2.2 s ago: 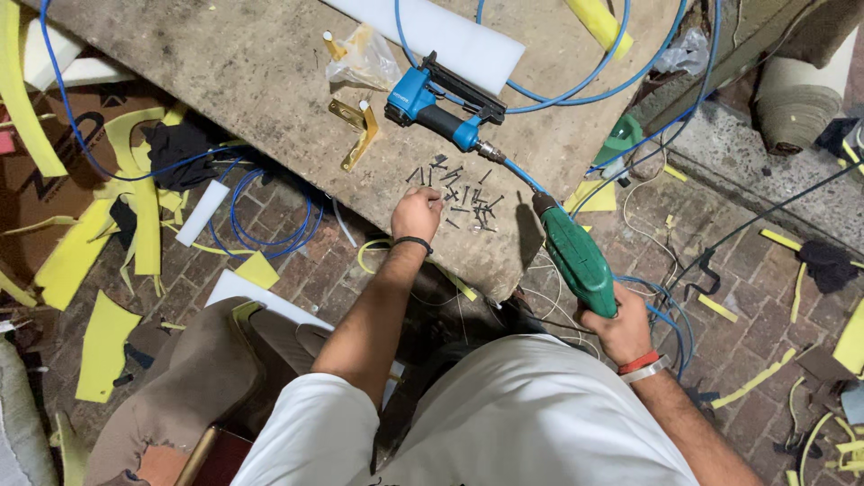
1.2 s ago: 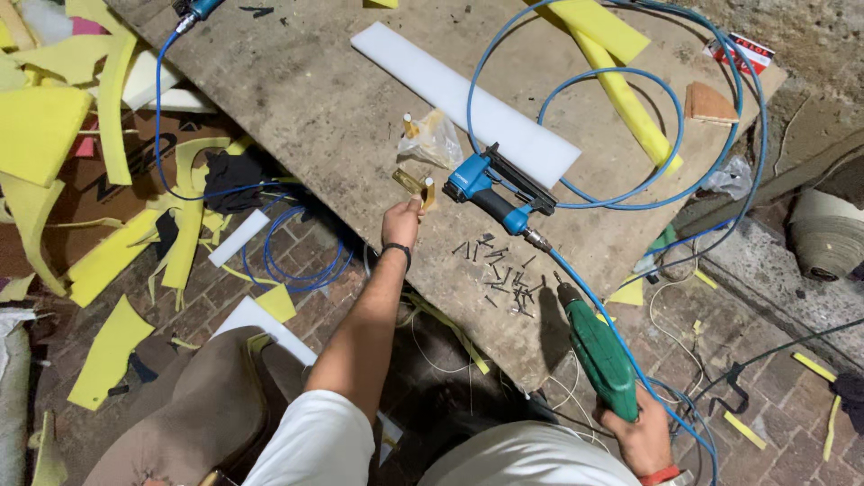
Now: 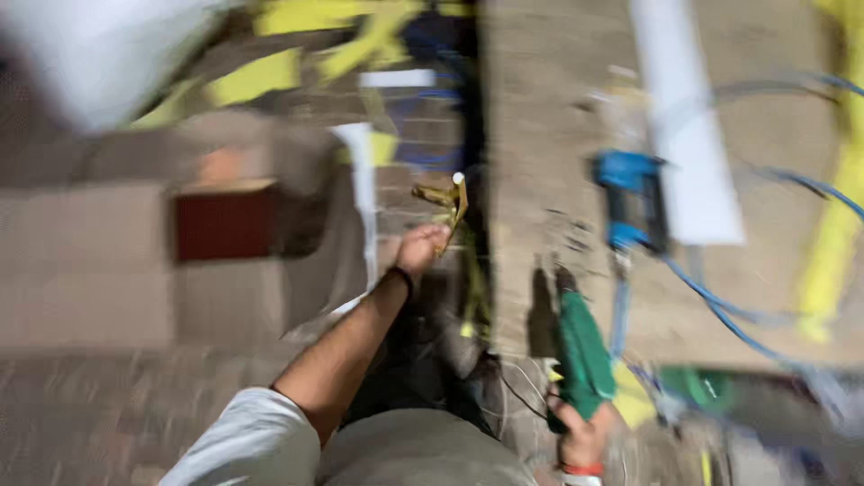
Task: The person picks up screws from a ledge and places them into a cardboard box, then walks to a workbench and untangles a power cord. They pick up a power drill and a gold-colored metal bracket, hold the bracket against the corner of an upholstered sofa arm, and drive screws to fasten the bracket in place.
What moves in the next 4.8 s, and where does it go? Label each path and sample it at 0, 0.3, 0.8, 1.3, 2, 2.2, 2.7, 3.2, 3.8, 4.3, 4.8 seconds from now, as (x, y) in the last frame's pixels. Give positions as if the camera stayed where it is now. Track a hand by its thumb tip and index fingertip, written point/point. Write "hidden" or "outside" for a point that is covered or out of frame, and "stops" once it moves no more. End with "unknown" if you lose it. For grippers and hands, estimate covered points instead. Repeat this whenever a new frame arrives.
green power drill: (583, 348) (498, 283) (388, 364) (361, 431) (264, 429) (242, 422) (211, 440) (218, 449) (213, 453) (219, 443) (221, 474)
gold metal sofa leg bracket: (450, 201) (229, 231) (201, 204) (155, 210) (98, 277) (38, 302) (38, 302) (38, 302) (38, 302) (38, 302) (163, 294)
black screw: hidden hidden hidden hidden hidden hidden hidden (253, 268) (209, 310) (204, 317) (238, 326)
left hand: (445, 230)/(446, 231) (262, 253)/(265, 260) (241, 221)/(243, 225) (224, 225)/(231, 224) (211, 262)/(197, 270) (190, 281)/(188, 291) (279, 270)/(278, 266) (254, 259)/(253, 255) (203, 310)/(217, 315) (199, 317)/(216, 327) (194, 281)/(184, 267)
right hand: (558, 402)/(564, 378) (491, 337)/(490, 313) (367, 420)/(377, 385) outside/(346, 448) outside/(254, 447) (203, 481)/(230, 438) outside/(195, 450) outside/(202, 456) outside/(205, 464) outside/(210, 475) outside/(208, 478)

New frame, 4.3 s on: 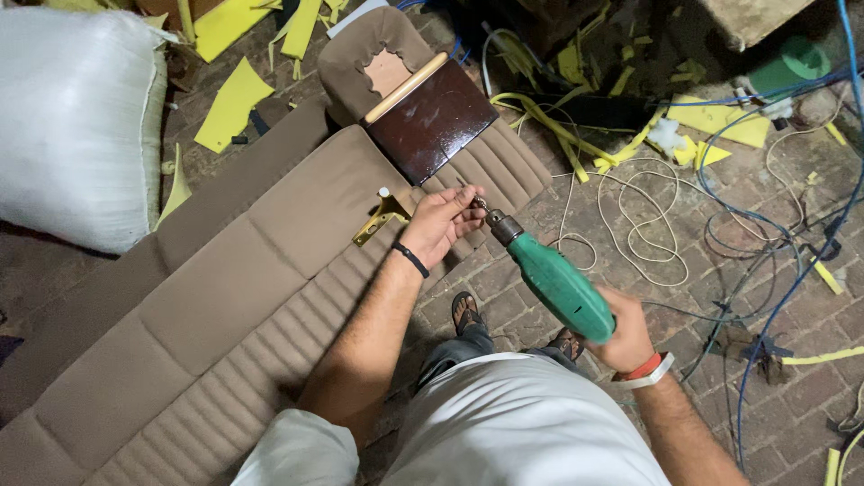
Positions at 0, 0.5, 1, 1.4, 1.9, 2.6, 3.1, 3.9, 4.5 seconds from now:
green power drill: (559, 285) (609, 274) (689, 270) (654, 285) (565, 241) (559, 207) (562, 216) (536, 172) (536, 152)
gold metal sofa leg bracket: (385, 213) (400, 217) (511, 231) (546, 199) (537, 175) (539, 180) (531, 168) (506, 116) (498, 100)
black screw: (467, 190) (511, 165) (586, 165) (562, 197) (502, 170) (498, 127) (513, 146) hidden hidden
left hand: (467, 189)/(481, 194) (390, 220)/(373, 213) (472, 234)/(482, 218) (505, 193)/(515, 170) (503, 153)/(515, 141) (504, 158)/(515, 144) (489, 154)/(489, 128) (470, 104)/(465, 81) (459, 91)/(454, 75)
right hand: (578, 331)/(580, 306) (604, 333)/(598, 290) (691, 324)/(683, 284) (648, 307)/(644, 275) (569, 258)/(570, 232) (552, 248)/(558, 223) (563, 243)/(554, 231) (541, 204)/(543, 194) (545, 187)/(547, 175)

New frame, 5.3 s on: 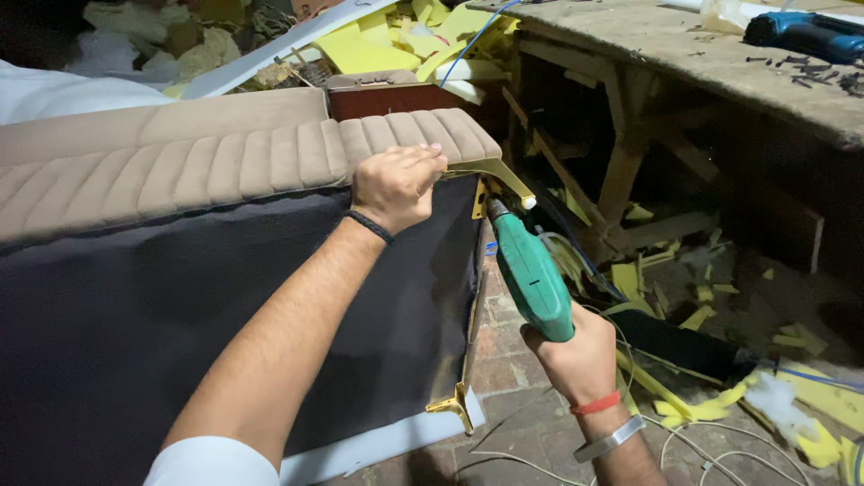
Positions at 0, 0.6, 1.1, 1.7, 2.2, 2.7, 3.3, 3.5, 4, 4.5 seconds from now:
green power drill: (532, 277) (549, 306) (520, 276) (530, 317) (541, 365) (542, 383) (547, 383) (542, 383) (525, 365) (515, 276)
gold metal sofa leg bracket: (491, 173) (504, 213) stops
black screw: hidden hidden hidden hidden (438, 205) (425, 222) (445, 228) (443, 230) (426, 235) (426, 184)
left hand: (434, 170)/(441, 163) (434, 187)/(441, 172) (367, 123)/(344, 119) (362, 101)/(365, 94) (420, 191)/(425, 195) (416, 210)/(426, 211) (442, 230)/(465, 233) (439, 232)/(460, 233) (357, 194)/(329, 173) (361, 169)/(348, 172)
right hand: (528, 332)/(539, 310) (543, 381)/(532, 342) (506, 352)/(501, 327) (504, 402)/(496, 347) (517, 440)/(521, 381) (524, 455)/(523, 405) (545, 468)/(531, 442) (539, 459)/(528, 435) (521, 442)/(513, 404) (523, 339)/(524, 320)

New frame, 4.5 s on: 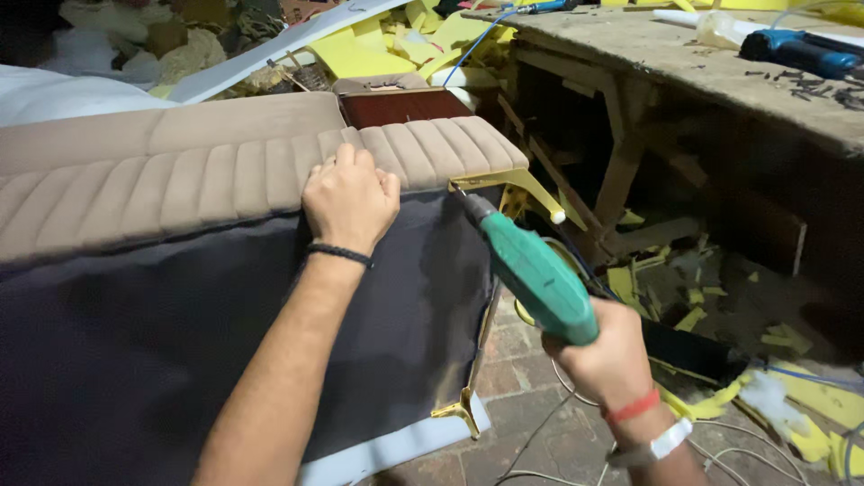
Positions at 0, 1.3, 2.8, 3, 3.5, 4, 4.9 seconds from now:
green power drill: (536, 277) (525, 295) (610, 386) (597, 383) (600, 391) (584, 363) (565, 276)
black screw: hidden hidden (503, 232) (494, 234) (495, 235) (509, 220) (504, 180)
left hand: (381, 171)/(368, 174) (418, 110)/(410, 102) (489, 233)/(497, 238) (484, 228)/(495, 231) (501, 232)/(513, 241) (502, 225)/(522, 231) (434, 154)/(418, 155)
right hand: (546, 338)/(545, 319) (523, 361)/(526, 352) (588, 462)/(587, 422) (588, 462)/(579, 424) (596, 467)/(582, 431) (581, 428)/(569, 407) (560, 333)/(562, 313)

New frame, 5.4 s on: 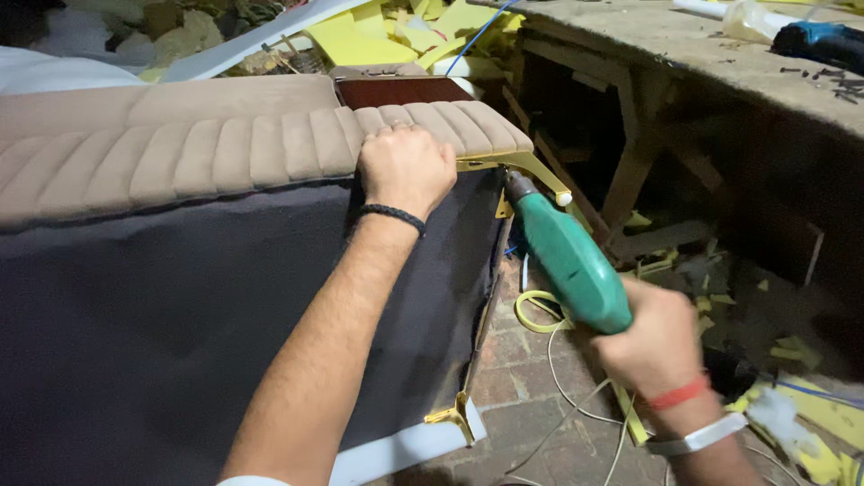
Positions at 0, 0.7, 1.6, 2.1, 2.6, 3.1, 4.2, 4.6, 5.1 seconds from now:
green power drill: (571, 261) (563, 302) (608, 444) (631, 481) (748, 466) hidden outside outside outside
left hand: (440, 143)/(416, 149) (464, 203)/(448, 135) (479, 238)/(478, 190) (486, 244)/(479, 193) (476, 305)/(473, 244) (517, 444)/(493, 413) (652, 240)/(648, 242) (585, 220)/(583, 226) (551, 307)/(537, 323)
right hand: (589, 331)/(591, 291) (560, 362)/(563, 341) outside/(581, 444) outside/(596, 480) outside unknown

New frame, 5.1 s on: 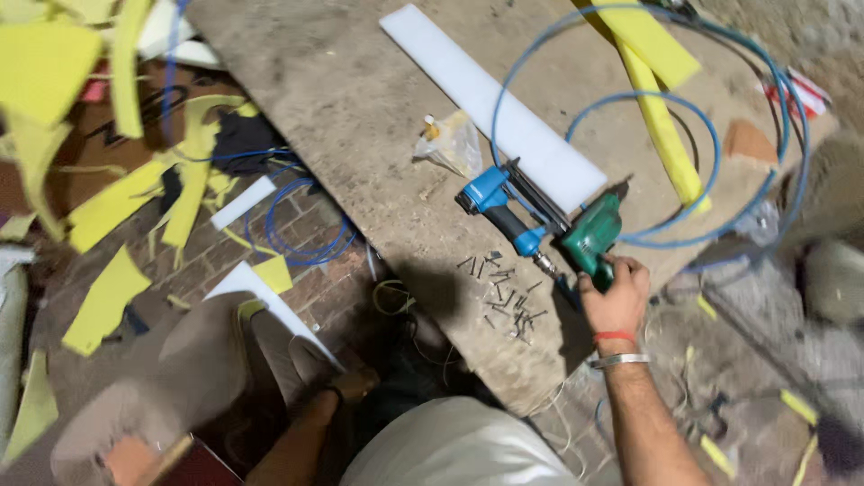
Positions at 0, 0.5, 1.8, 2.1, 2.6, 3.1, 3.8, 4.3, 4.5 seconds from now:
green power drill: (594, 235) (604, 272) stops
white earbud case: hidden hidden hidden hidden (359, 380) (407, 364) (443, 392) (448, 392) (456, 373)
left hand: (381, 377)/(378, 381) (375, 370)/(371, 373) (366, 398)/(368, 389) (356, 401)/(355, 395) (361, 367)/(368, 379) (412, 399)/(418, 358) (435, 410)/(453, 369) (443, 418)/(457, 370) (445, 386)/(461, 361)
right hand: (582, 278)/(606, 260) (497, 357)/(512, 346) (466, 399)/(469, 383) (492, 423)/(499, 408) unknown

